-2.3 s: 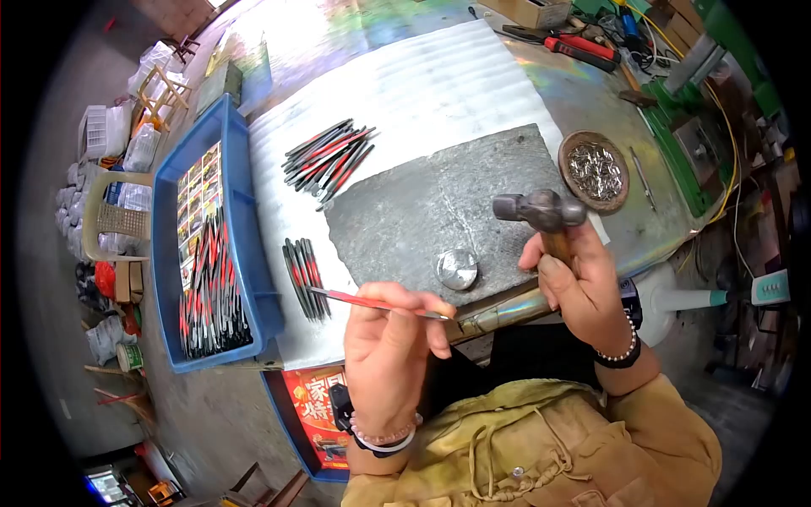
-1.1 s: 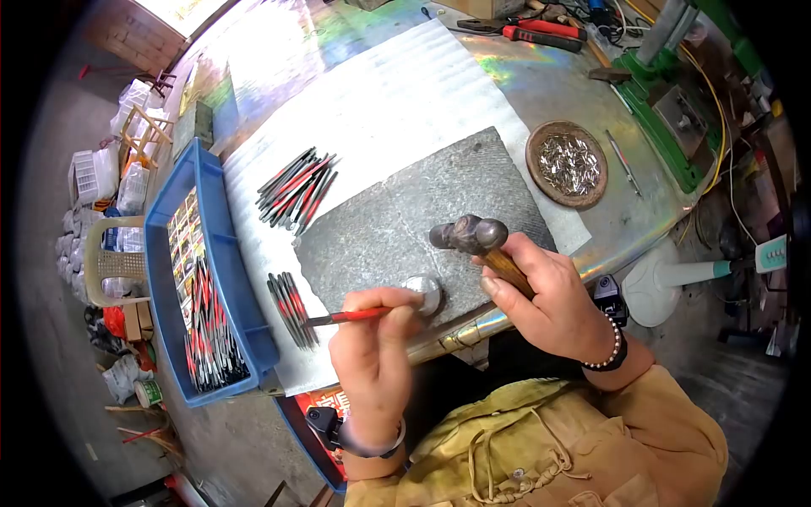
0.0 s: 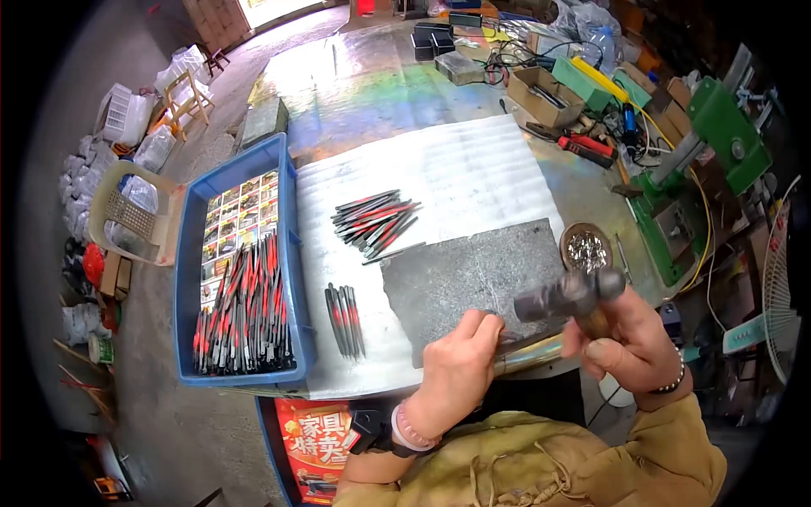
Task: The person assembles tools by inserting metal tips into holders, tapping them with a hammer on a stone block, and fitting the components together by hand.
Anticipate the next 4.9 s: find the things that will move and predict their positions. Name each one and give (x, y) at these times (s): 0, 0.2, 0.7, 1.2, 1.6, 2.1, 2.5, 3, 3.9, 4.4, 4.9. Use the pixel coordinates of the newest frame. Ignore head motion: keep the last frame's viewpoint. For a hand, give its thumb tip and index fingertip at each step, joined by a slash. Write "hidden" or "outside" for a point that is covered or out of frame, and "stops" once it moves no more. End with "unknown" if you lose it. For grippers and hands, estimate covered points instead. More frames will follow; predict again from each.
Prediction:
ball-peen hammer with wooden handle: (588, 314) (615, 337) (577, 351) (631, 349) (760, 377) (603, 346) (547, 304) (546, 311) stops
slim red and black tool holder: hidden hidden hidden hidden hidden hidden (429, 335) (486, 362) (556, 375) hidden hidden
slim red and black tool holder: (625, 257) (625, 257) (625, 257) (625, 257) (625, 257) (625, 257) (625, 257) (624, 253) (637, 313) (647, 342) (623, 351)
left hand: (490, 338)/(500, 329) (489, 336)/(499, 329) (488, 339)/(500, 329) (485, 340)/(499, 331) (487, 342)/(500, 333) (491, 336)/(501, 328) (455, 339)/(469, 339) (484, 361)/(495, 357) (563, 376)/(553, 381) (590, 389)/(572, 389) unknown
right hand: (590, 352)/(570, 301) (607, 361)/(598, 312) (586, 377)/(575, 326) (596, 381)/(588, 331) (673, 412)/(673, 356) (603, 363)/(593, 312) (561, 318)/(557, 291) (631, 256)/(634, 251) (641, 321)/(640, 320) (654, 351)/(650, 347) unknown

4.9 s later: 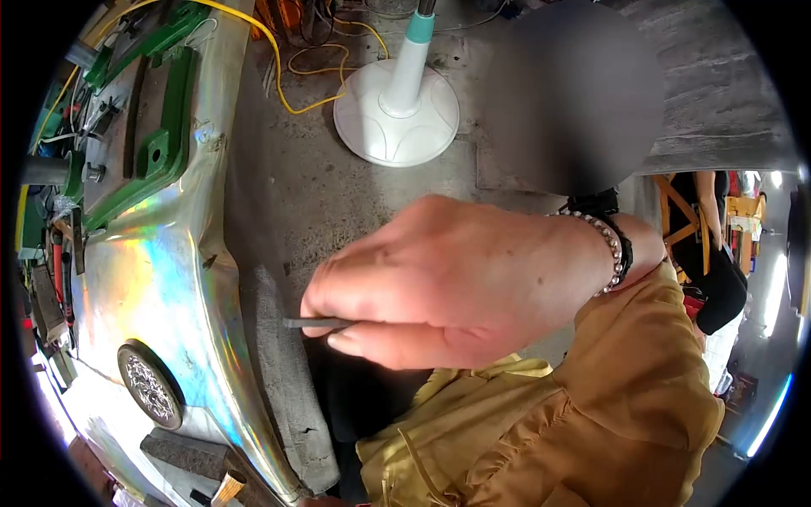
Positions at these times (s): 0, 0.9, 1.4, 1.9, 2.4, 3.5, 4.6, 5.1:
slim red and black tool holder: (235, 499) outside outside outside outside outside outside outside

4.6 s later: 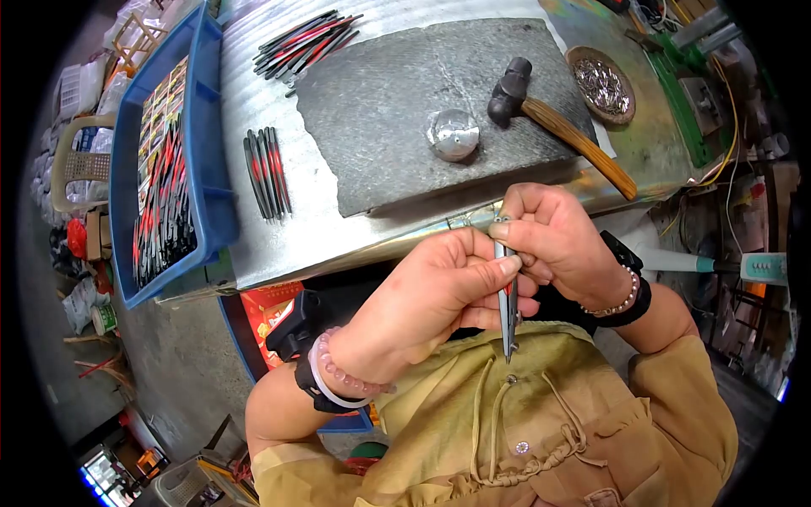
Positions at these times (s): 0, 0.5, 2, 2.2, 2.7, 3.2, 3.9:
slim red and black tool holder: (504, 302) (505, 296) (488, 303) (487, 308) (421, 238) (366, 172) (367, 166)
slim red and black tool holder: (513, 294) (513, 289) (498, 297) (498, 297) (664, 132) (607, 35) (571, 21)
left hand: (515, 258)/(520, 272) (507, 251)/(525, 265) (488, 277)/(489, 288) (495, 280)/(495, 289) (430, 240)/(423, 221) (361, 170)/(369, 158) (360, 160)/(361, 146)
right hand: (502, 228)/(517, 236) (495, 228)/(513, 238) (487, 235)/(499, 246) (486, 237)/(497, 250) (671, 67)/(661, 83) outside/(602, 4) outside

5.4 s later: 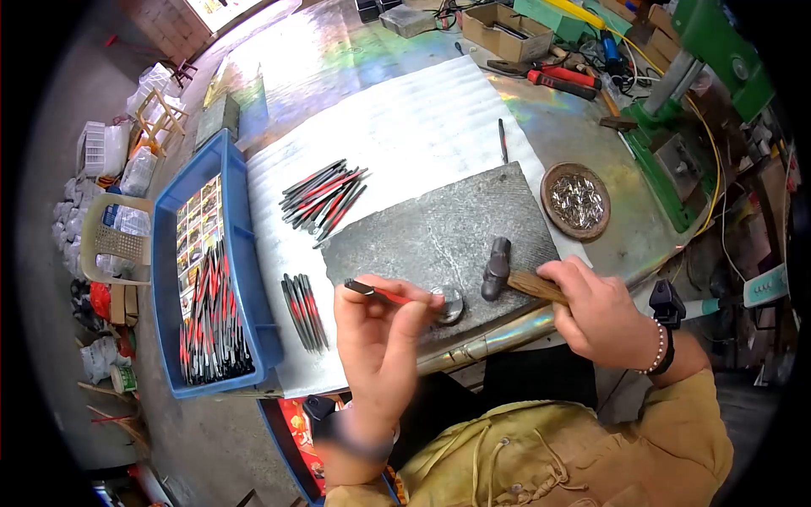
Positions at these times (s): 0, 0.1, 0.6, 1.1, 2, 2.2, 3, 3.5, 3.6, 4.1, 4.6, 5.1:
ball-peen hammer with wooden handle: (539, 288) (543, 295) (548, 313) (553, 310) (470, 320) (466, 324) (567, 326) (519, 250) (518, 252) (524, 261) stops
slim red and black tool holder: (390, 297) (397, 295) (408, 298) (407, 303) hidden hidden hidden (340, 319) (346, 318) (382, 329) (388, 334) (418, 362)
slim red and black tool holder: (503, 142) (503, 142) (503, 142) (503, 142) (503, 142) (503, 142) (503, 142) (503, 142) (503, 142) (503, 142) (503, 141) (563, 207)
left hand: (418, 305)/(395, 288) (422, 303)/(401, 286) (429, 305)/(409, 284) (429, 308)/(426, 296) (442, 340)/(456, 314) (436, 339)/(447, 320) (432, 335)/(444, 317) (356, 332)/(379, 317) (362, 329)/(384, 317) (394, 342)/(404, 322) (400, 343)/(409, 323) (426, 373)/(434, 345)
right hand: (563, 310)/(551, 273) (566, 313)/(554, 278) (568, 330)/(557, 295) (562, 339)/(551, 301) (466, 357)/(462, 319) (453, 357)/(444, 322) (581, 383)/(554, 317) (536, 281)/(527, 247) (531, 277)/(525, 244) (504, 131)/(530, 129) (498, 130)/(511, 133) (550, 194)/(551, 178)

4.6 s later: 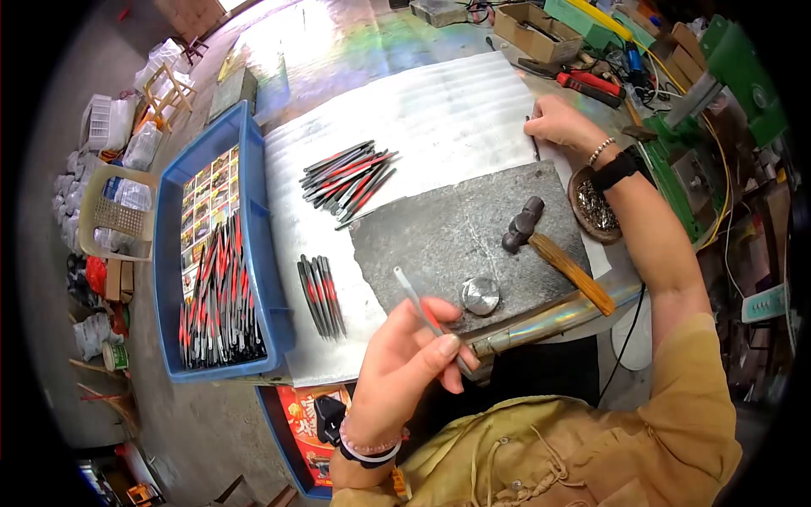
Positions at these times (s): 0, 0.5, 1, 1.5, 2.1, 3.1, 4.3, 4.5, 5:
slim red and black tool holder: (431, 322) (462, 353) (510, 369) (529, 379) (530, 386) (514, 414) (521, 413) (523, 417) (517, 419)
slim red and black tool holder: (533, 138) (605, 207) (550, 381) (544, 376) (549, 384) (520, 411) (529, 405) (529, 410) (523, 411)
left hand: (447, 332)/(451, 312) (472, 363)/(476, 335) (515, 385)/(516, 360) (531, 395)/(529, 377) (531, 400)/(529, 383) (523, 397)/(525, 394) (521, 386)/(530, 392) (520, 391)/(530, 393) (509, 396)/(524, 397)
right hand: (530, 127)/(541, 132) (595, 193)/(595, 179) (563, 366)/(537, 366) (547, 388)/(547, 375) (547, 393)/(550, 380) (523, 373)/(538, 374) (523, 363)/(539, 367) (519, 369)/(534, 371) (509, 373)/(523, 379)

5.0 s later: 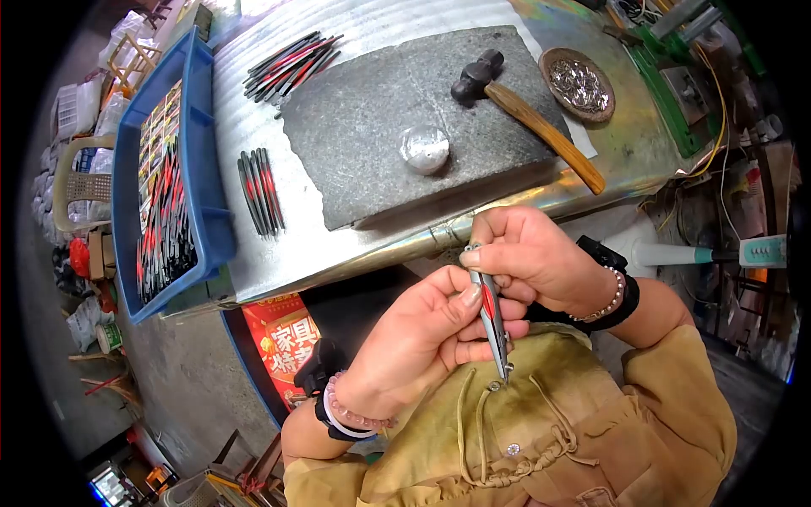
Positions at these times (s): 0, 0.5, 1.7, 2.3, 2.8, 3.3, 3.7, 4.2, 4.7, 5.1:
slim red and black tool holder: (488, 322) (478, 327) (484, 320) (486, 310) (443, 317) (384, 312) (373, 320) (382, 325) (400, 323) (302, 213)
slim red and black tool holder: (495, 312) (484, 317) (495, 310) (496, 301) (453, 307) (389, 300) (375, 307) (391, 314) (409, 311) (485, 301)
left hand: (474, 286)/(495, 291) (458, 299)/(480, 300) (478, 278)/(503, 289) (479, 269)/(504, 278) (436, 272)/(457, 278) (363, 272)/(400, 279) (350, 280)/(398, 279) (356, 283)/(398, 289) (387, 282)/(404, 294) (305, 219)/(304, 219)
right hand: (472, 255)/(492, 265) (456, 267)/(471, 275) (493, 245)/(505, 260) (496, 236)/(507, 251) (454, 232)/(466, 247) (379, 232)/(396, 247) (363, 240)/(382, 254) (376, 245)/(395, 262) (401, 247)/(416, 263) (492, 241)/(493, 249)

